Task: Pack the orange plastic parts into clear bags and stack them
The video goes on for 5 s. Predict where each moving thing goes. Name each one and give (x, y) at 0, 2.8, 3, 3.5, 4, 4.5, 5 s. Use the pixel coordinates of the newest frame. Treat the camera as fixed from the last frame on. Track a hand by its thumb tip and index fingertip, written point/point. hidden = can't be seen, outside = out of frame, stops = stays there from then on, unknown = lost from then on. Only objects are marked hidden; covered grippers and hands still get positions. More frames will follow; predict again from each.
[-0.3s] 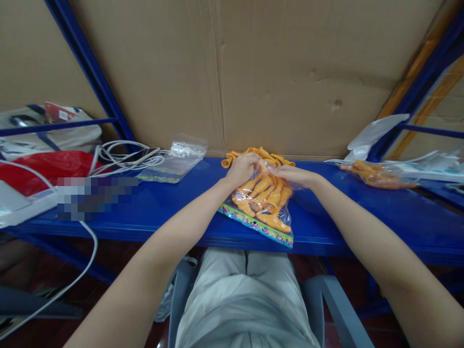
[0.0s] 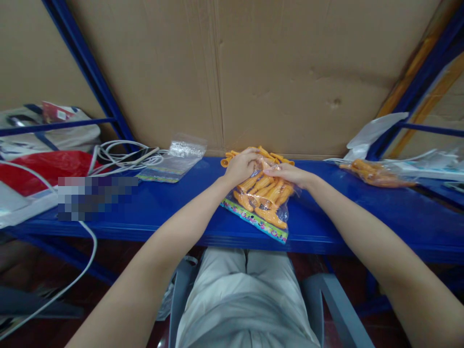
clear bag filled with orange horns: (261, 200) (376, 166) (376, 166) (380, 170) stops
left hand: (250, 160)/(259, 165) (242, 159)/(249, 158) (242, 160)/(249, 158) (239, 171)/(235, 157) (239, 172)/(236, 160) (240, 171)/(236, 160) (215, 158)/(214, 150)
right hand: (261, 173)/(263, 176) (360, 161)/(381, 161) (355, 160)/(373, 158) (309, 173)/(308, 162) (284, 172)/(269, 164) (267, 168)/(253, 162) (269, 169)/(255, 164)

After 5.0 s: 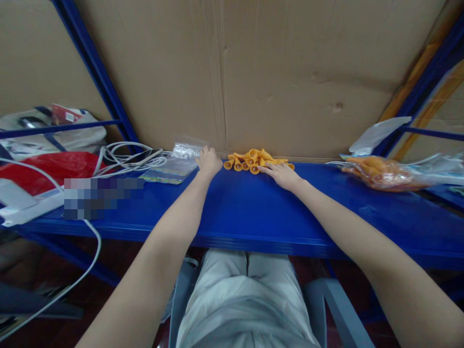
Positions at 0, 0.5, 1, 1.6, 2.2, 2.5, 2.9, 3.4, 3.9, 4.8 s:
clear bag with colorful header: (175, 163) (177, 163) (179, 161) (183, 158) (224, 132) (247, 151) (246, 170) (244, 174) stops
stack of empty clear bags: (175, 165) (175, 165) (178, 164) (181, 163) (187, 159) (187, 159) (187, 159) (187, 159) (183, 158) (182, 158)
left hand: (218, 159)/(217, 152) (210, 168)/(199, 165) unknown

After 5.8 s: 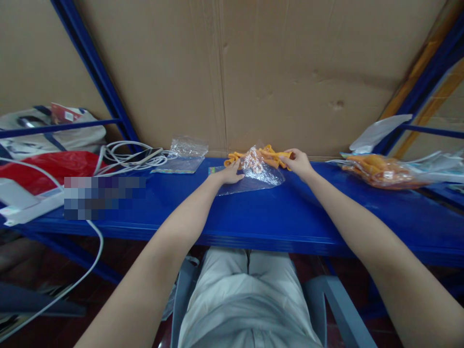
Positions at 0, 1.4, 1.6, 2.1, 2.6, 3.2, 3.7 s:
clear bag with colorful header: (249, 173) (248, 171) (239, 173) (225, 177) (234, 168) (234, 170) (242, 170)
orange plastic horn: (283, 155) (280, 163) (277, 167) (277, 171) (268, 168) (262, 175) hidden
left hand: (244, 176)/(240, 159) (243, 176)/(240, 158) (247, 172)/(253, 156) (250, 179)/(257, 180) (253, 169)/(258, 172) (254, 166)/(257, 168) (262, 165)/(266, 164)
right hand: (279, 157)/(282, 155) (290, 161)/(289, 156) (286, 163)/(287, 159) (285, 163)/(284, 160) (273, 162)/(274, 159) (267, 182)/(261, 177) (258, 182)/(255, 181)

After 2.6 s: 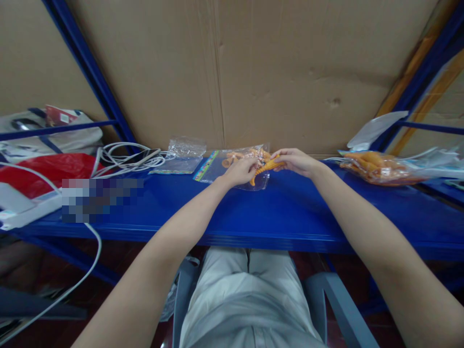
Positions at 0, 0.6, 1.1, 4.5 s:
orange plastic horn: (266, 167) (261, 174) hidden (233, 178)
left hand: (252, 168)/(256, 171) (252, 165)/(256, 167) (260, 164)/(264, 162) unknown
right hand: (270, 161)/(271, 158) (265, 181)/(259, 176) (257, 181)/(254, 180) (287, 164)/(294, 164)

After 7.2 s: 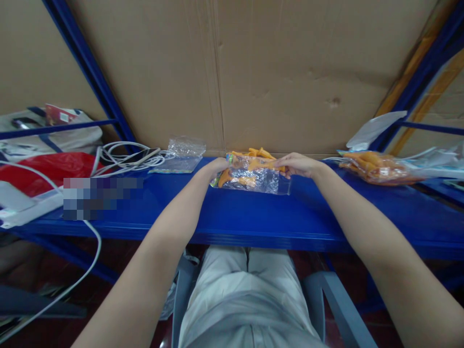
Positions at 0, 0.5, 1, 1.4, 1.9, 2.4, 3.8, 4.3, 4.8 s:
clear bag with colorful header: (252, 177) (259, 179) stops
orange plastic horn: (239, 180) (250, 185) stops
orange plastic horn: (265, 165) (251, 169) stops
left hand: (232, 170)/(234, 170) (235, 175)/(244, 171) (234, 165)/(232, 163) (248, 166)/(246, 158) (250, 169)/(249, 160) (249, 172)/(256, 159) (249, 174)/(257, 164) (250, 178)/(255, 167) (251, 178)/(255, 167)
right hand: (270, 167)/(271, 171) (256, 170)/(255, 173) (253, 174)/(253, 175) (255, 175)/(250, 169) (255, 174)/(252, 165) (255, 172)/(260, 175) (253, 182)/(258, 185) (259, 187)/(255, 183) (288, 155)/(285, 154)

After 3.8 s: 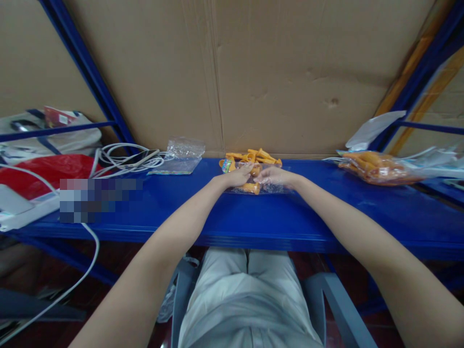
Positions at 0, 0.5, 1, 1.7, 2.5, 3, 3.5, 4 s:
orange plastic horn: (270, 161) (270, 161) (270, 161) (270, 161) (299, 169) (296, 168) (286, 180) (292, 179)
right hand: (252, 183)/(257, 186) (259, 187)/(254, 184) (287, 156)/(285, 155) (281, 172)/(276, 168) (305, 172)/(301, 168) (305, 171)/(301, 171) (297, 180)/(292, 181) (304, 179)/(299, 180)

